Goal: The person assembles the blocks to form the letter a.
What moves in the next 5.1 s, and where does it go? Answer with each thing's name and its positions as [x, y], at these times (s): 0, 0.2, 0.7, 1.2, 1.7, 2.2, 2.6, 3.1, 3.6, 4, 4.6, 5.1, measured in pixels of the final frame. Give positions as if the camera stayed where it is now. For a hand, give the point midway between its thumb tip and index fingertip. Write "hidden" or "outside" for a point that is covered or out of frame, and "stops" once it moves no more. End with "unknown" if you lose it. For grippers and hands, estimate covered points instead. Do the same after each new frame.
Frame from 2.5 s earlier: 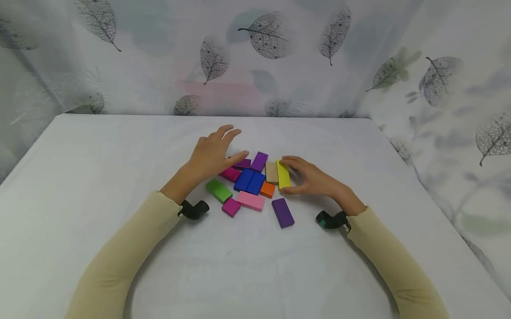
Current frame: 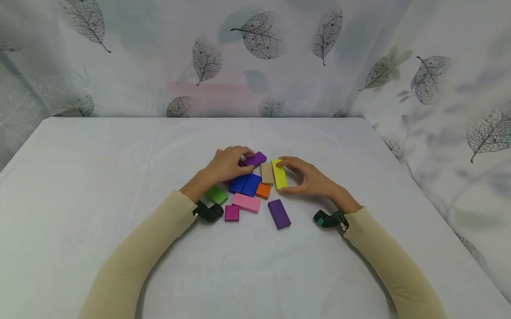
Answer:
left hand: [256, 161] [255, 161] [254, 159] [252, 159] [253, 159] [255, 158] [255, 158] [242, 160] [234, 164] [234, 163] [236, 162] [238, 161]
right hand: [281, 179] [281, 179] [280, 175] [278, 173] [278, 171] [277, 169] [274, 158] stops

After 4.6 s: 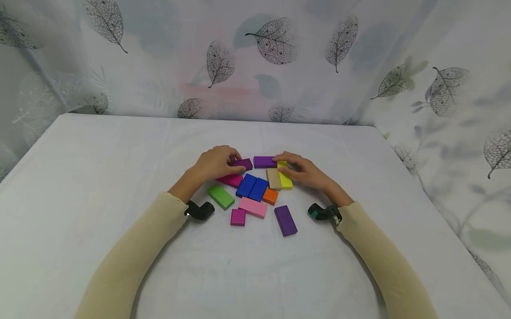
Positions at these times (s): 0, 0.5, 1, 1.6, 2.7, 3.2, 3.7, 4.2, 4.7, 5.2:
natural wood block: [274, 179] [274, 179] [274, 179] [274, 179] [274, 178] [274, 180] [270, 183] [266, 186] [260, 188] [259, 189]
small magenta square block: [238, 217] [238, 217] [238, 217] [238, 217] [238, 217] [238, 217] [244, 223] [241, 229] stops
light pink rectangular block: [253, 207] [253, 207] [253, 207] [253, 207] [253, 207] [253, 207] [252, 210] [252, 216] [254, 224] [254, 224]
small orange square block: [271, 196] [271, 196] [271, 196] [271, 196] [271, 196] [271, 199] [268, 203] [264, 206] [259, 208] [257, 208]
blue rectangular block: [259, 190] [259, 190] [259, 190] [259, 190] [259, 190] [259, 190] [257, 196] [254, 198] [249, 202] [247, 201]
long magenta block: [231, 180] [231, 180] [231, 180] [231, 180] [225, 174] [224, 175] [221, 175] [218, 177] stops
green rectangular block: [221, 196] [221, 196] [221, 196] [221, 196] [229, 203] [230, 203] [231, 205] [227, 208] [221, 210] [212, 191]
left hand: [244, 165] [246, 164] [246, 164] [258, 159] [278, 179] [276, 180] [273, 184] [268, 187] [262, 189] [261, 188]

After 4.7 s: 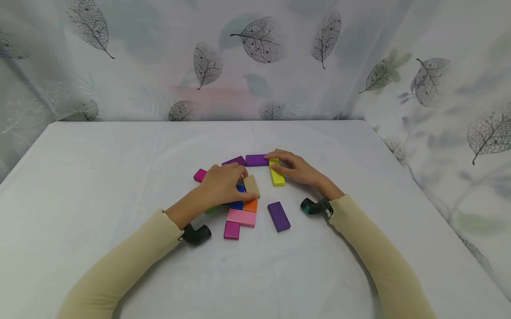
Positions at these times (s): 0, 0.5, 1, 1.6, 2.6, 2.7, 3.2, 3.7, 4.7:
small magenta square block: [232, 230] [232, 230] [232, 230] [230, 233] [229, 237] [229, 238] [233, 235] [246, 220] [275, 187]
green rectangular block: [212, 209] [203, 192] stops
left hand: [254, 187] [252, 186] [241, 196] [238, 228] [234, 243] [234, 243] [238, 240] [250, 224] [278, 190]

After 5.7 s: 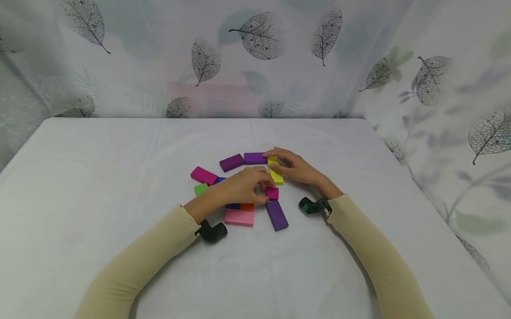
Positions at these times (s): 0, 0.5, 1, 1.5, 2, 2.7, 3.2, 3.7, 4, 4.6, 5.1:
left hand: [274, 195] [277, 194] [279, 193] [276, 189] [264, 187] [257, 186] [253, 187] [253, 188] [253, 190] [255, 190] [258, 191]

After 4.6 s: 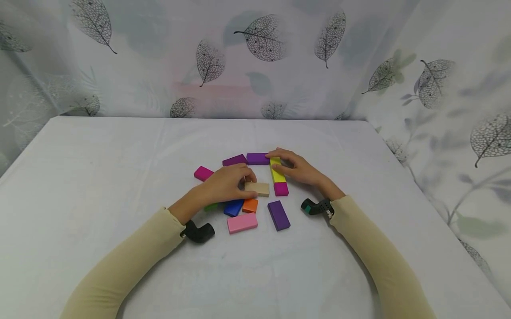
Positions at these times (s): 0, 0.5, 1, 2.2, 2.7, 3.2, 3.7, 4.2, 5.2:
blue rectangular block: [234, 206] [234, 206] [234, 206] [234, 206] [234, 206] [236, 200] [237, 201] [236, 197] [238, 196]
left hand: [258, 190] [260, 191] [262, 192] [264, 191] [257, 191] [247, 199] [245, 203] [243, 199] [243, 197]

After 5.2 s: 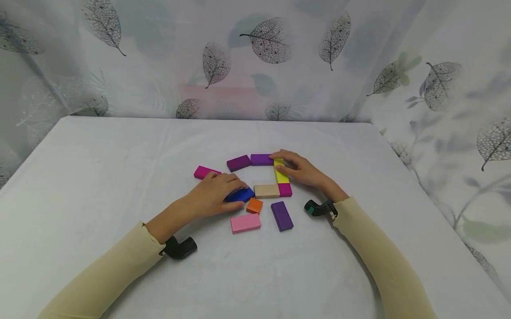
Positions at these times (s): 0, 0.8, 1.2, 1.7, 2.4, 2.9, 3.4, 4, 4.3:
light pink rectangular block: [246, 223] [246, 223] [246, 223] [246, 223] [235, 227] [226, 228] stops
left hand: [247, 197] [248, 206] [248, 221] [247, 228] [240, 227] [232, 227] [225, 231] stops

